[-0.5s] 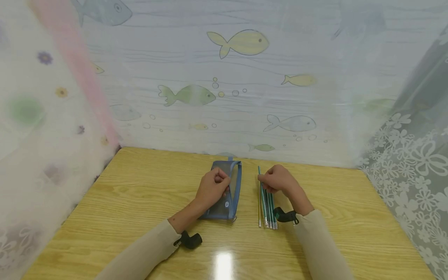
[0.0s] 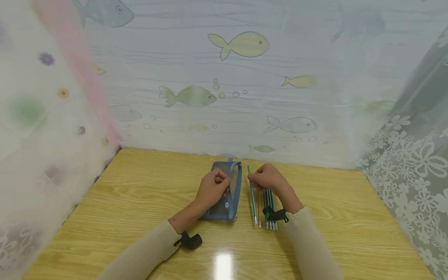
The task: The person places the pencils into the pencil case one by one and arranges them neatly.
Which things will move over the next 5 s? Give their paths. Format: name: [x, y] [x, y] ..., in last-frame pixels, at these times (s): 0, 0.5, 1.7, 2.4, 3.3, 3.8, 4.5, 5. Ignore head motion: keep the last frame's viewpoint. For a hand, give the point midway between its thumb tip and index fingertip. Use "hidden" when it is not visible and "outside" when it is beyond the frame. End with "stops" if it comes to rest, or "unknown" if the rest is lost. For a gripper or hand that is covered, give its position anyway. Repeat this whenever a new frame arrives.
teal pencil: [253, 195] [246, 194] [236, 190] [229, 189] hidden hidden hidden hidden
right hand: [250, 181] [243, 180] [237, 175] [233, 177] [236, 175] [249, 176] [267, 178] [273, 186]

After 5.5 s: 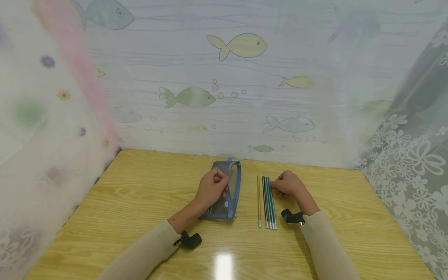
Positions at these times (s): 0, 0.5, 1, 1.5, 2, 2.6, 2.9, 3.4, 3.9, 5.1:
teal pencil: [272, 203] [273, 203] [279, 207] [282, 206] [278, 203] [268, 200] [259, 197] [250, 195] [245, 190] [235, 191]
right hand: [271, 189] [271, 191] [272, 194] [274, 193] [274, 188] [262, 185] [255, 182] [247, 181] [244, 175] [236, 176]

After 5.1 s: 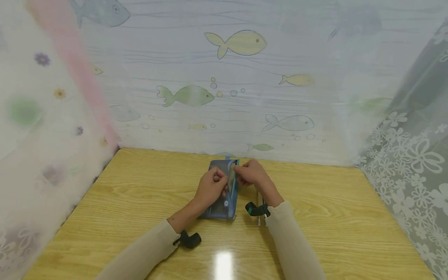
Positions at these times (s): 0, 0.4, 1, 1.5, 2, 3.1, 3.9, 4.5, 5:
teal pencil: [269, 201] [269, 201] [269, 201] [269, 201] [269, 201] [270, 200] [274, 201] [264, 197] [261, 196]
right hand: [235, 174] [236, 175] [233, 177] [241, 176] [257, 178] [270, 189] [272, 188] [262, 182] [258, 182]

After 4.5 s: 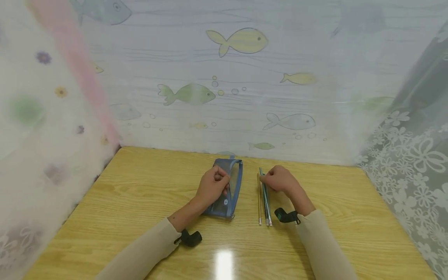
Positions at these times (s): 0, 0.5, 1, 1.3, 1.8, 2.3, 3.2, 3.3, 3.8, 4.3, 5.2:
teal pencil: [265, 197] [262, 196] [249, 193] [245, 191] [240, 189] [237, 187] hidden hidden hidden hidden hidden
right hand: [263, 182] [259, 182] [249, 179] [245, 178] [240, 176] [239, 176] [235, 175] [236, 174] [244, 175] [258, 180] [269, 189]

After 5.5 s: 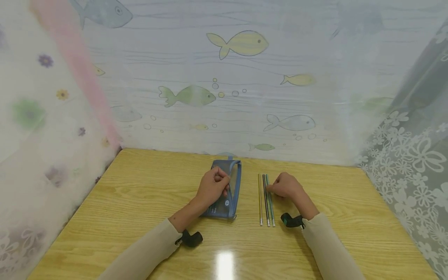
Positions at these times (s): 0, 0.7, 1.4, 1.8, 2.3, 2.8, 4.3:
teal pencil: [270, 201] [276, 199] [268, 196] [263, 194] [251, 191] [239, 189] [231, 189]
right hand: [270, 191] [273, 192] [266, 187] [262, 185] [250, 181] [239, 180] [233, 180]

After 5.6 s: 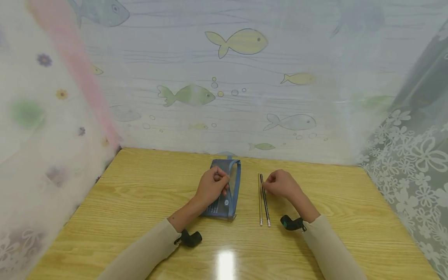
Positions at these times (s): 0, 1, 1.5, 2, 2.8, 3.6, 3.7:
black pencil: [265, 200] [272, 200] [274, 201] [267, 196] [249, 192] [233, 190] [232, 190]
right hand: [263, 187] [270, 196] [270, 194] [264, 189] [246, 186] [233, 180] [232, 180]

